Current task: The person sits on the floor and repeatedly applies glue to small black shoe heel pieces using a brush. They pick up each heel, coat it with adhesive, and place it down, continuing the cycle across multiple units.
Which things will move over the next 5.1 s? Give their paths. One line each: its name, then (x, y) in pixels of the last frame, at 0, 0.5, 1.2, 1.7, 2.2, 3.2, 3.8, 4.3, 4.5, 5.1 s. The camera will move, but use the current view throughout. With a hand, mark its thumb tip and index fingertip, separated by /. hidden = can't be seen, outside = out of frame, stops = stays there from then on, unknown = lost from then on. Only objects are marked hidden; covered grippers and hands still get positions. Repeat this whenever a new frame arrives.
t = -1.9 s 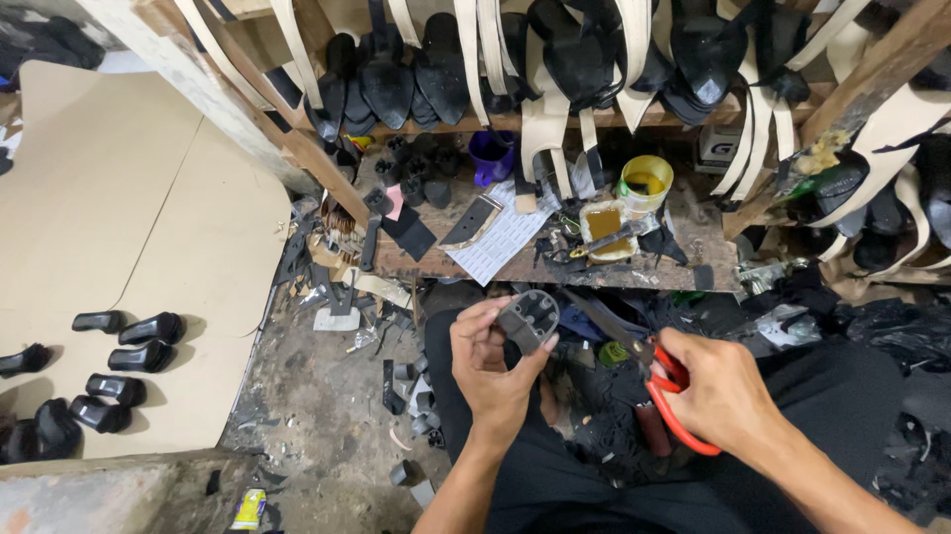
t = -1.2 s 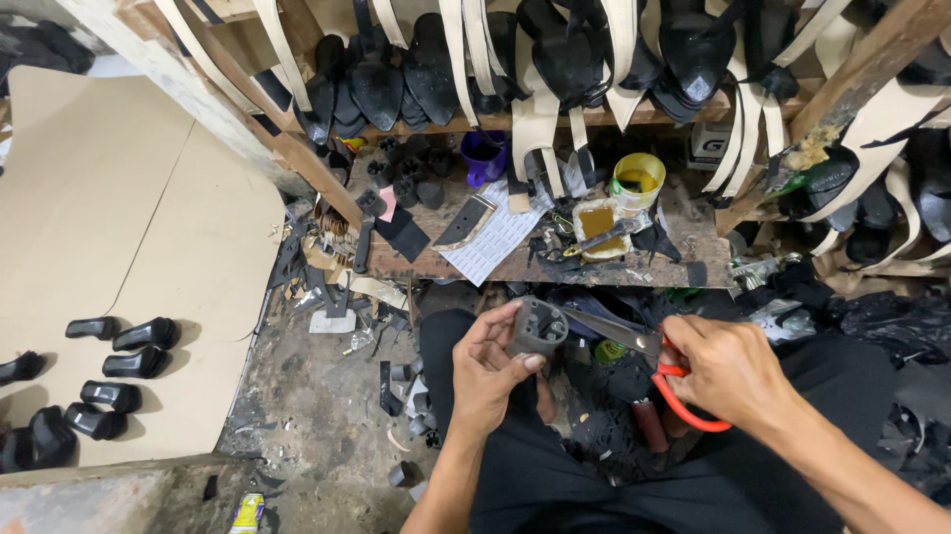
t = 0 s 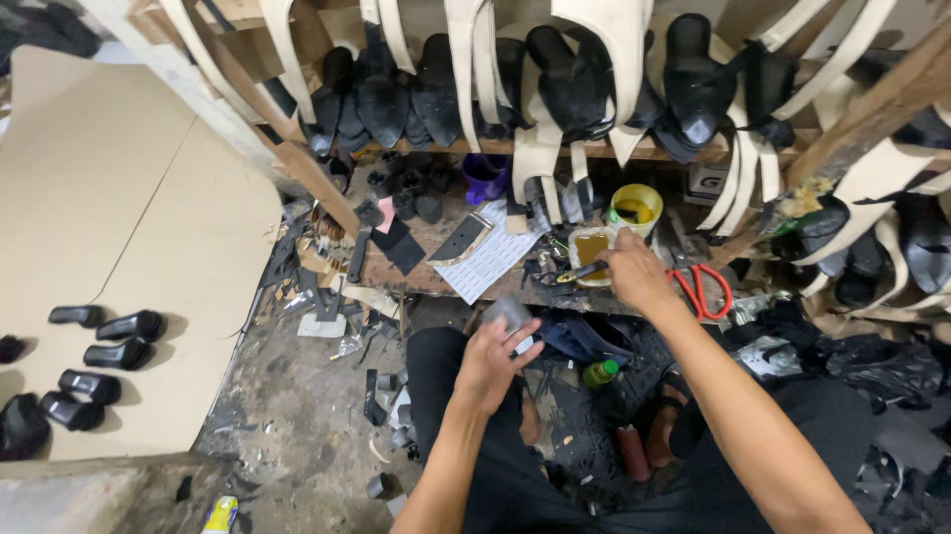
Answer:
yellow-tipped glue brush: (597, 266) (649, 244) (666, 250) (630, 259) (631, 265) (621, 355) (635, 367) (652, 355) (643, 373) (595, 417)
black hollow heel piece: (508, 319) (545, 268) (553, 278) (530, 311) (523, 328) (548, 324) (540, 324) (546, 332) stops
left hand: (499, 321)/(506, 320) (539, 257)/(553, 259) (550, 266)/(556, 260) (544, 324)/(521, 293) (523, 332)/(514, 309) (547, 349)/(534, 308) (550, 353)/(528, 308) (564, 362)/(535, 309) (566, 365)/(539, 308) (542, 358)/(540, 315)
right hand: (610, 267)/(595, 254) (635, 246)/(640, 238) (659, 238)/(662, 230) (618, 267)/(619, 256) (628, 277)/(624, 267) (605, 340)/(595, 330) (606, 343)/(595, 328) (618, 333)/(615, 319) (614, 342)/(610, 326) (603, 364)/(584, 340)

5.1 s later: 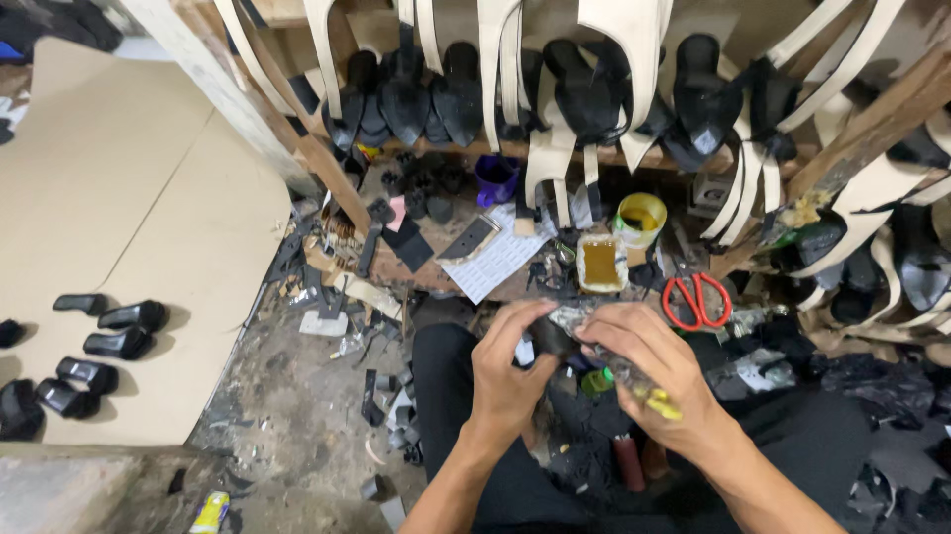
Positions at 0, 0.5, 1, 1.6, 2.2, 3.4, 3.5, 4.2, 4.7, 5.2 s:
yellow-tipped glue brush: (618, 365) (651, 362) (666, 353) (637, 381) (691, 330) (613, 389) (623, 397) (666, 310) (702, 313) (674, 332)
black hollow heel piece: (554, 332) (547, 319) (544, 314) (556, 319) (538, 318) (541, 317) (544, 320) (551, 325) (542, 315) (558, 327)
left hand: (548, 352)/(549, 309) (564, 351)/(542, 295) (554, 342)/(524, 288) (536, 324)/(535, 316) (509, 334)/(547, 290) (520, 334)/(527, 295) (521, 337)/(528, 298) (530, 342)/(537, 300) (524, 321)/(536, 289) (579, 346)/(556, 294)
right hand: (609, 355)/(593, 330) (613, 353)/(607, 337) (624, 348)/(624, 333) (608, 348)/(611, 331) (642, 333)/(640, 316) (607, 384)/(588, 349) (612, 385)/(594, 350) (626, 319)/(623, 303) (651, 311)/(648, 294) (631, 332)/(627, 312)

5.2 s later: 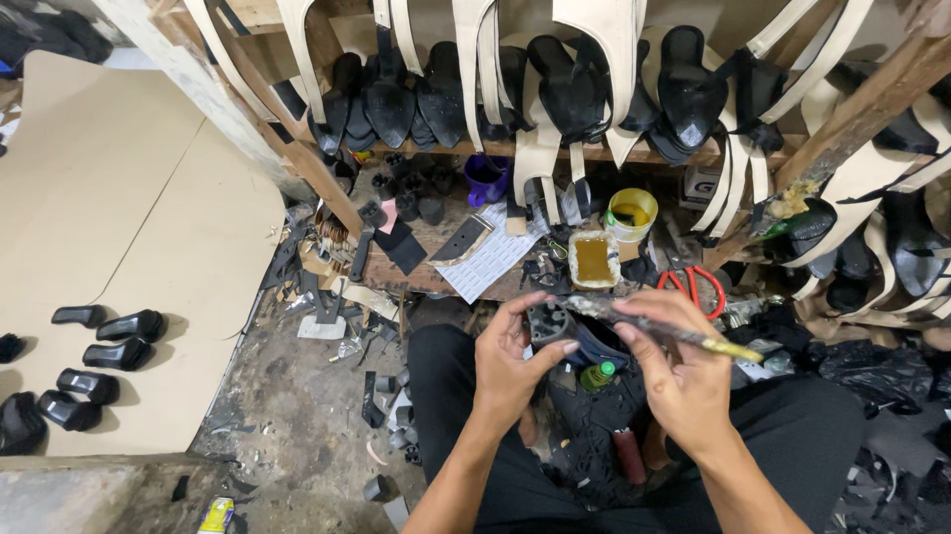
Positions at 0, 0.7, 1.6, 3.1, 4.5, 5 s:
yellow-tipped glue brush: (664, 328) (625, 383) (598, 381) (672, 319) (761, 336) (771, 304)
black hollow heel piece: (550, 325) (547, 335) (546, 334) (503, 288) (367, 241) (365, 241)
left hand: (572, 344)/(547, 293) (558, 353)/(553, 300) (557, 350)/(548, 302) (525, 303)/(497, 270) (379, 250)/(339, 231) (381, 376)/(360, 368)
right hand: (621, 329)/(616, 309) (602, 385)/(578, 346) (581, 380)/(569, 338) (626, 334)/(617, 318) (721, 339)/(714, 328) (765, 323)/(761, 309)

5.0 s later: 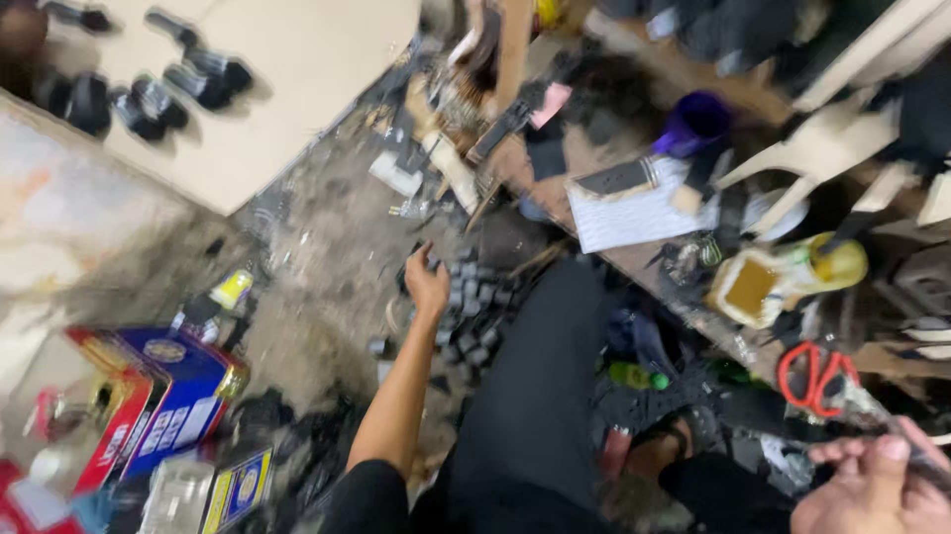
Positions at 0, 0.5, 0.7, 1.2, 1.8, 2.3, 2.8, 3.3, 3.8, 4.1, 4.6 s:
yellow-tipped glue brush: (909, 442) (847, 431) (830, 438) (799, 415) (778, 410) (841, 343) (767, 292) (861, 336) (801, 397) (794, 406) (866, 390)
black hollow heel piece: hidden hidden (437, 302) (452, 306) (617, 291) (631, 319) (621, 336) (667, 332) (701, 338) (696, 322) (710, 342)
left hand: (442, 252)/(426, 233) (465, 320)/(445, 299) (470, 313)/(442, 291) (463, 291)/(449, 287) (612, 318)/(612, 261) (619, 328)/(621, 291) (623, 348)/(623, 307) (655, 358)/(660, 297) (686, 362)/(714, 310) (681, 352)/(695, 291) (695, 372)/(704, 292)
right hand: (886, 455)/(891, 439) (819, 418)/(844, 408) (813, 417)/(829, 406) (784, 409)/(801, 400) (747, 384)/(761, 363) (802, 320)/(802, 307) (747, 293)/(754, 288) (814, 330)/(811, 318) (766, 391)/(767, 370) (752, 407)/(748, 389) (810, 379)/(812, 360)

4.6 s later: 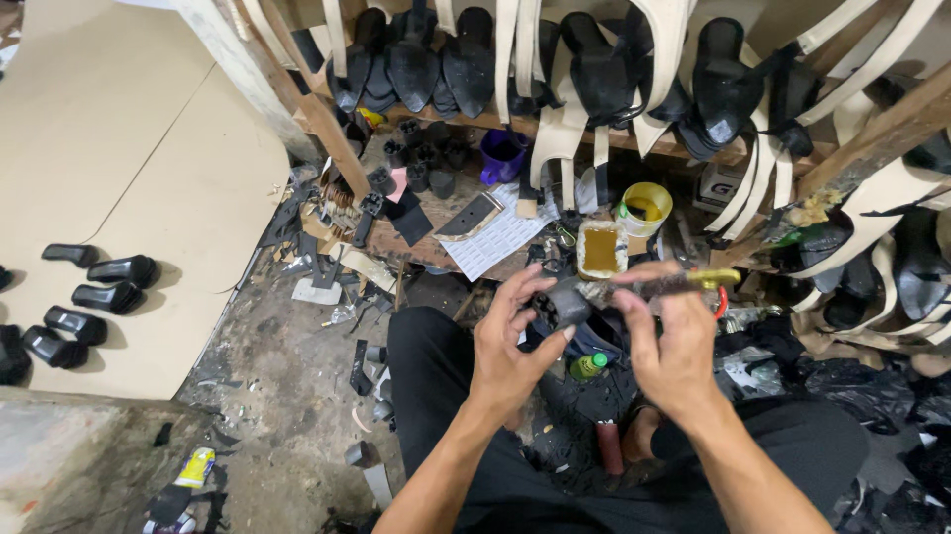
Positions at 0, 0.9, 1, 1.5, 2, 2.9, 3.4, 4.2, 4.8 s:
yellow-tipped glue brush: (663, 285) (699, 285) (674, 306) (630, 312) (625, 300) (603, 351) (682, 301) (602, 347) (584, 374)
black hollow heel piece: (563, 306) (552, 298) (555, 306) (557, 311) (556, 304) (557, 309) (548, 307) (550, 319) (545, 320)
left hand: (568, 334)/(539, 270) (560, 330)/(543, 282) (562, 330)/(545, 285) (569, 330)/(553, 294) (569, 332)/(540, 275) (564, 336)/(531, 260) (550, 329)/(545, 294) (550, 338)/(547, 287) (538, 337)/(544, 285)
right hand: (628, 296)/(621, 282) (649, 284)/(644, 272) (626, 307)/(622, 292) (595, 320)/(595, 302) (601, 309)/(593, 297) (602, 340)/(585, 313) (635, 303)/(632, 290) (609, 354)/(582, 311) (576, 369)/(563, 326)

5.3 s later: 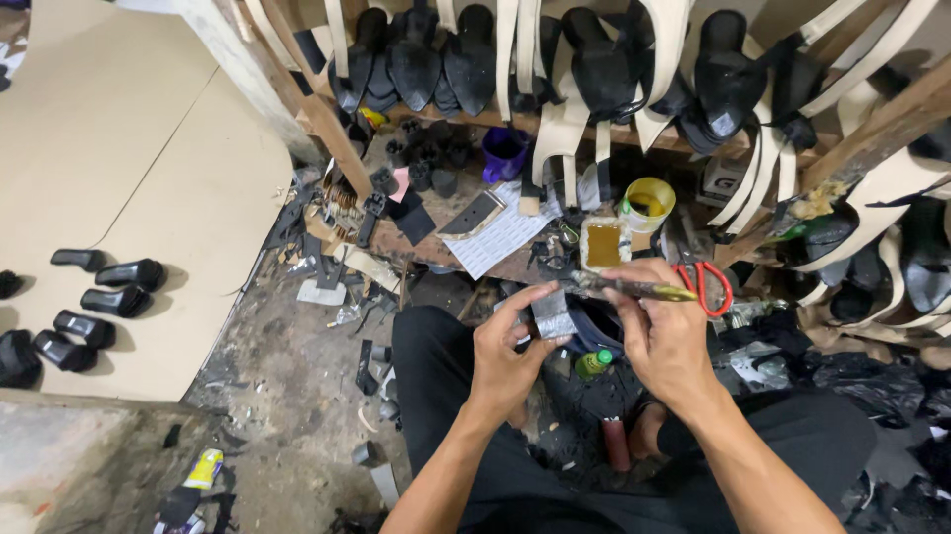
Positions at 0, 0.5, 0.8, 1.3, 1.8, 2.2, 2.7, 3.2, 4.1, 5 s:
yellow-tipped glue brush: (635, 288) (657, 312) (627, 326) (656, 270) (640, 287) (629, 284) (668, 289) (639, 325) (623, 320) (666, 269)
black hollow heel piece: (551, 314) (550, 302) (549, 299) (550, 309) (553, 303) (542, 298) (528, 296) (552, 299) (551, 318) (574, 335)
left hand: (561, 336)/(552, 288) (533, 314)/(543, 279) (535, 312)/(537, 279) (537, 319)/(538, 289) (535, 315)/(535, 288) (528, 311)/(524, 278) (522, 302)/(521, 269) (560, 322)/(545, 277) (560, 335)/(550, 287) (570, 360)/(573, 303)
right hand: (619, 297)/(610, 277) (618, 308)/(616, 287) (595, 331)/(586, 310) (621, 279)/(618, 264) (608, 296)/(600, 284) (592, 299)/(585, 287) (629, 294)/(624, 279) (609, 313)/(606, 291) (602, 313)/(599, 294) (626, 290)/(616, 285)

